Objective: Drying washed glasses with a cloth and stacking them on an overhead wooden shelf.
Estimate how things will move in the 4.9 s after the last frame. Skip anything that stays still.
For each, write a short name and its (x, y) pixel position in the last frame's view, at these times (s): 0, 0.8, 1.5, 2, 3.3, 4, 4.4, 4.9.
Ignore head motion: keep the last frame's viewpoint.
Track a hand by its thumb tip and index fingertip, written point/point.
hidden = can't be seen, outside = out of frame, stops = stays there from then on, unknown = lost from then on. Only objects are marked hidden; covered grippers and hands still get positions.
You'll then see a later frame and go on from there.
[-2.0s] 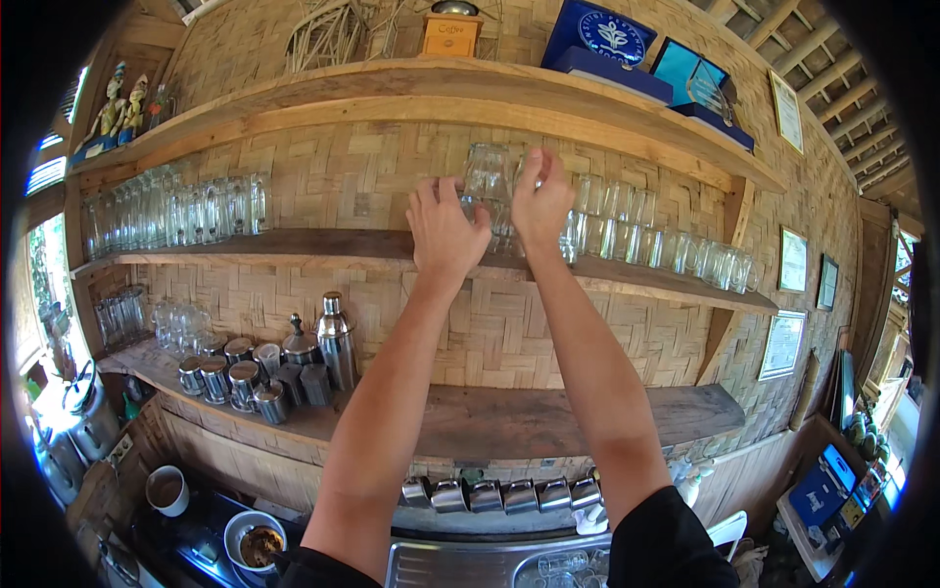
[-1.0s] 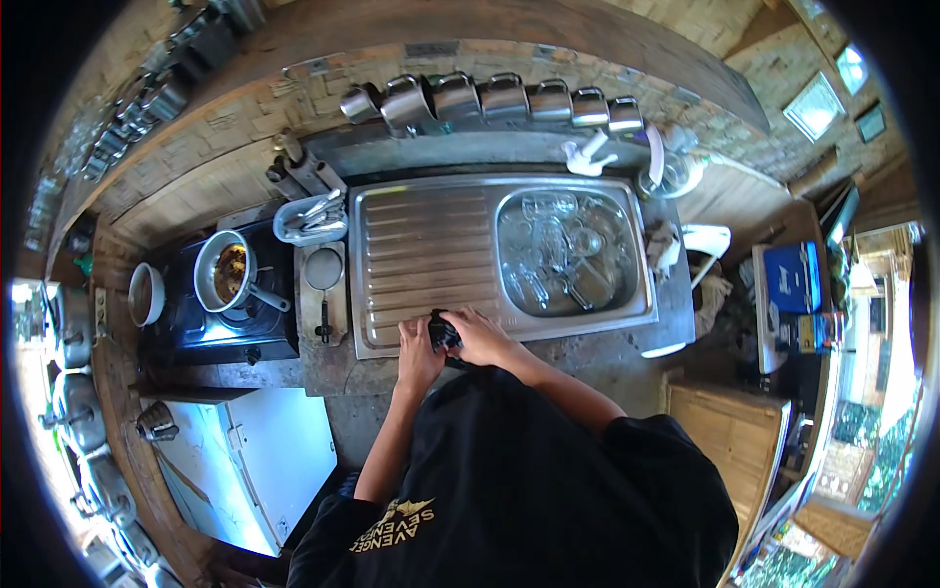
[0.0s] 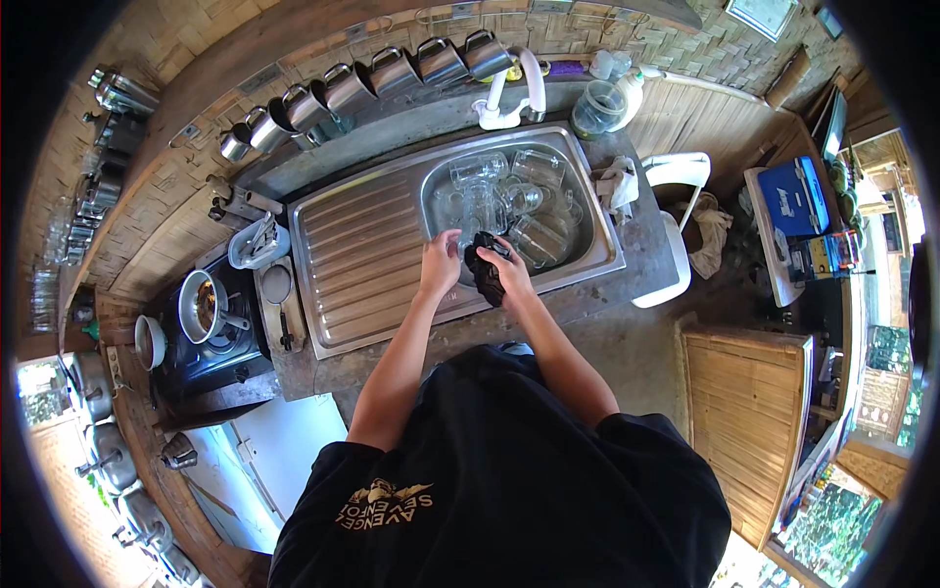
dark striped cloth: (486, 266) (496, 256) (539, 278) (496, 267) (465, 281) (458, 280) stops
clear glass mug: (473, 235) (467, 227) (476, 213) (469, 237) (472, 268) (471, 282) (459, 278) (462, 279)
left hand: (451, 243)/(455, 232) (455, 212)/(442, 208) (491, 220)/(454, 199) (445, 215)/(455, 219) (441, 250)/(464, 259) (434, 247)/(456, 253) (448, 258)/(437, 251) (446, 249)/(450, 264)
right hand: (477, 252)/(484, 239) (499, 237)/(484, 228) (546, 263)/(533, 247) (491, 289)/(499, 250) (488, 308)/(471, 282) (485, 299)/(461, 275) (480, 316)/(453, 273) (487, 297)/(448, 287)

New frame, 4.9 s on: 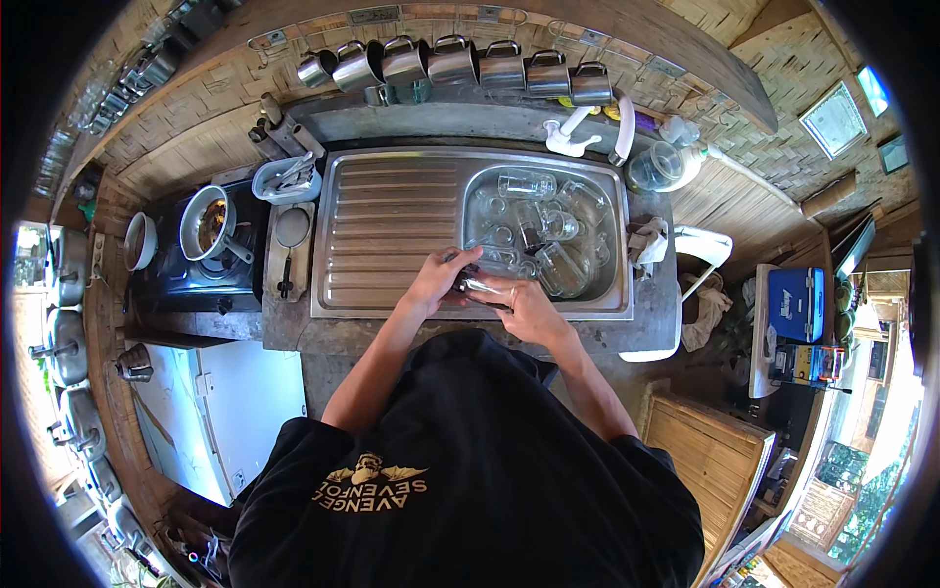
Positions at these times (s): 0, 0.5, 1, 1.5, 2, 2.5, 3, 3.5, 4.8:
dark striped cloth: (479, 284) (478, 287) (487, 282) (494, 291) (518, 256) (470, 261) (463, 243) (464, 233) (488, 279)
clear glass mug: (486, 284) (480, 286) (482, 276) (469, 306) (470, 273) (478, 257) (478, 251) (477, 251) (487, 244)
left hand: (478, 249)/(475, 264) (463, 247)/(463, 258) (476, 267)/(463, 252) (474, 260)/(469, 273) (446, 237)/(446, 265) (447, 237)/(450, 261) (455, 244)/(454, 268) (448, 236)/(456, 253) (446, 224)/(467, 251)
right hand: (501, 308)/(468, 287) (480, 307)/(477, 280) (482, 293)/(479, 274) (491, 297)/(498, 282) (536, 261)/(537, 257) (478, 287)/(463, 258) (474, 255)/(470, 221) (471, 248)/(460, 224) (517, 224)/(500, 218)

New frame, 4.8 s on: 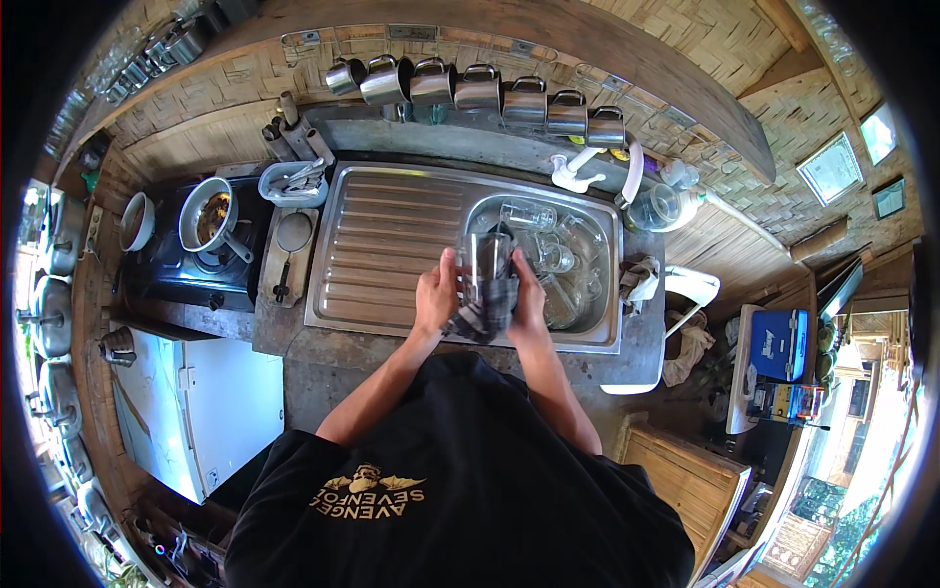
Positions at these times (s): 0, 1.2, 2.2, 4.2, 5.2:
dark striped cloth: (483, 306) (479, 309) (493, 317) (485, 314) (474, 328)
clear glass mug: (486, 272) (484, 265) (487, 292) (470, 267) (471, 277)
left hand: (448, 249)/(465, 276) (475, 280)/(472, 269) (478, 263)/(472, 292) (427, 251)/(441, 269) (432, 276)/(437, 278)
right hand: (516, 255)/(500, 248) (514, 286)/(496, 264) (511, 250)/(521, 273) (508, 275)/(483, 273) (485, 290)/(471, 278)

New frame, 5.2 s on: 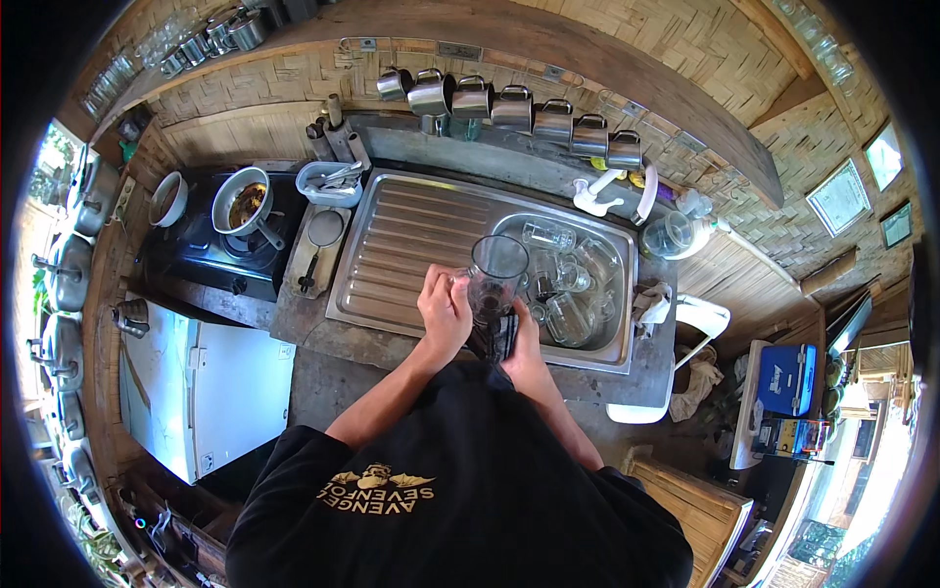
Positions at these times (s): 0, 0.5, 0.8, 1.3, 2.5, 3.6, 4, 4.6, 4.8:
dark striped cloth: (493, 329) (485, 341) (453, 355) (395, 320) (356, 317) stops
clear glass mug: (495, 279) (493, 300) (436, 302) (345, 302) (280, 169) hidden hidden hidden hidden
left hand: (459, 274)/(463, 279) (467, 305)/(457, 304) (410, 305)/(407, 307) (306, 304)/(333, 321) (251, 196)/(286, 190) unknown
right hand: (506, 298)/(493, 286) (493, 306)/(474, 304) (457, 314)/(446, 321) (401, 284)/(407, 289) (252, 202)/(326, 137) unknown

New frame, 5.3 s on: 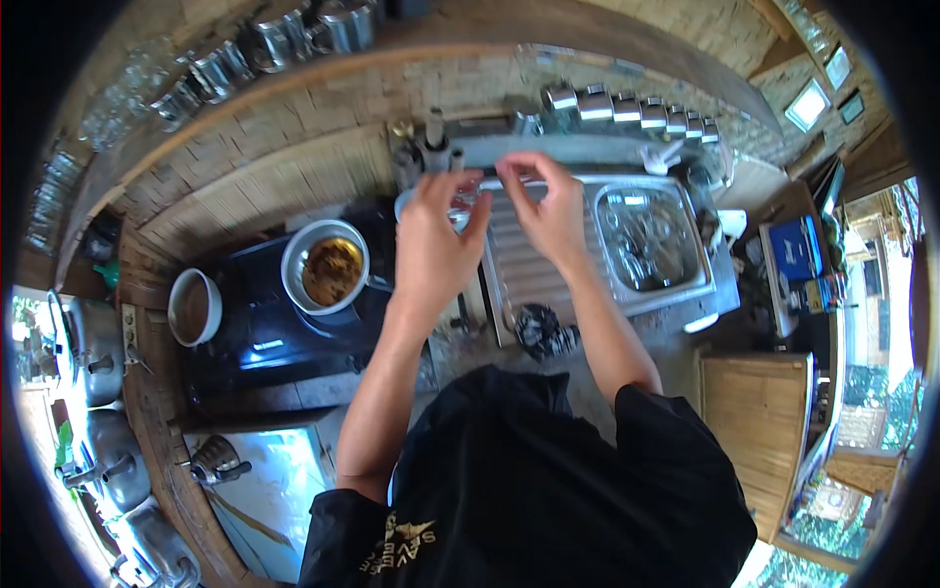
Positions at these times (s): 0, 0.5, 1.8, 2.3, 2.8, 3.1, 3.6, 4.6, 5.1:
dark striped cloth: (545, 332) (531, 334) (649, 306) (656, 304) (663, 294) (672, 289) (633, 315) (624, 316) (607, 322)
clear glass mug: hidden hidden (623, 279) (623, 279) (618, 276) (619, 283) (616, 302) (619, 313) (602, 316)
left hand: (483, 202)/(475, 184) (527, 341)/(516, 329) (606, 266)/(598, 247) (613, 261)/(610, 251) (610, 260)/(605, 257) (613, 264)/(608, 266) (612, 289)/(606, 287) (593, 289)/(604, 286) (599, 303)/(589, 290)
right hand: (502, 180)/(507, 164) (531, 351)/(535, 316) (650, 294)/(644, 287) (657, 292)/(651, 286) (665, 287)/(658, 279) (668, 294)/(675, 274) (627, 334)/(620, 320) (618, 329)/(622, 324) (615, 349)/(599, 328)

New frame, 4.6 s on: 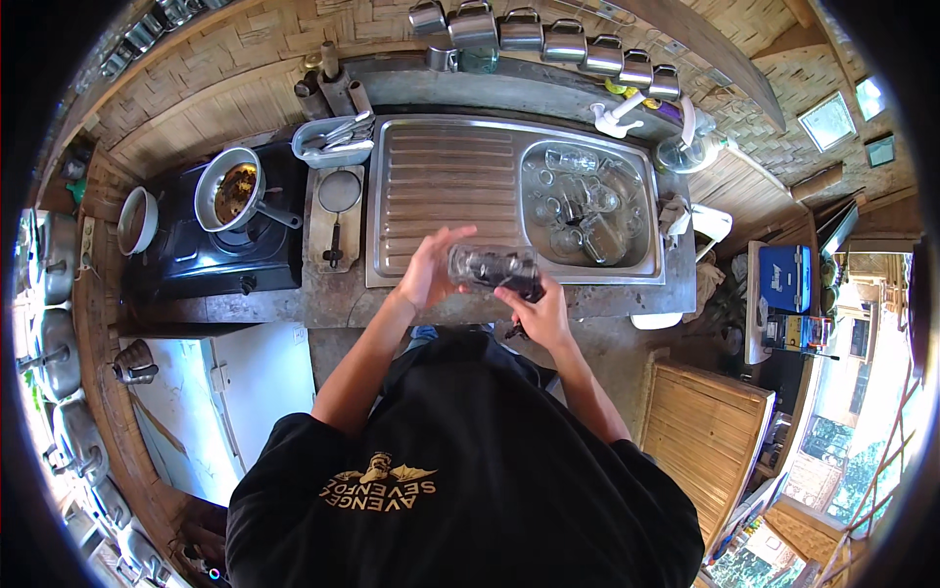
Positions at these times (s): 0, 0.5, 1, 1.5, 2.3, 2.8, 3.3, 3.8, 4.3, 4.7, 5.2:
dark striped cloth: (508, 275) (483, 277) (497, 281) (522, 275) (542, 285) (597, 244) (566, 260) (534, 263) (539, 245) (528, 272) (539, 239)
clear glass mug: (489, 268) (475, 268) (495, 276) (509, 264) (523, 291) (511, 271) (512, 264) (514, 258) (523, 273) (513, 253) (524, 293)
left hand: (455, 231)/(482, 233) (471, 252)/(468, 237) (486, 243)/(488, 252) (482, 234)/(490, 247) (527, 256)/(511, 268) (490, 244)/(481, 266) (486, 237)/(486, 260) (495, 241)/(492, 262) (506, 252)/(499, 267) (489, 240)/(484, 259) (515, 262)/(502, 275)
right hand: (497, 289)/(508, 285) (481, 311)/(476, 283) (512, 301)/(499, 284) (526, 301)/(531, 279) (542, 299)/(542, 285) (610, 247)/(610, 230) (568, 260)/(564, 237) (522, 262)/(556, 221) (540, 230)/(549, 218) (512, 278)/(546, 237) (520, 236)/(535, 223)

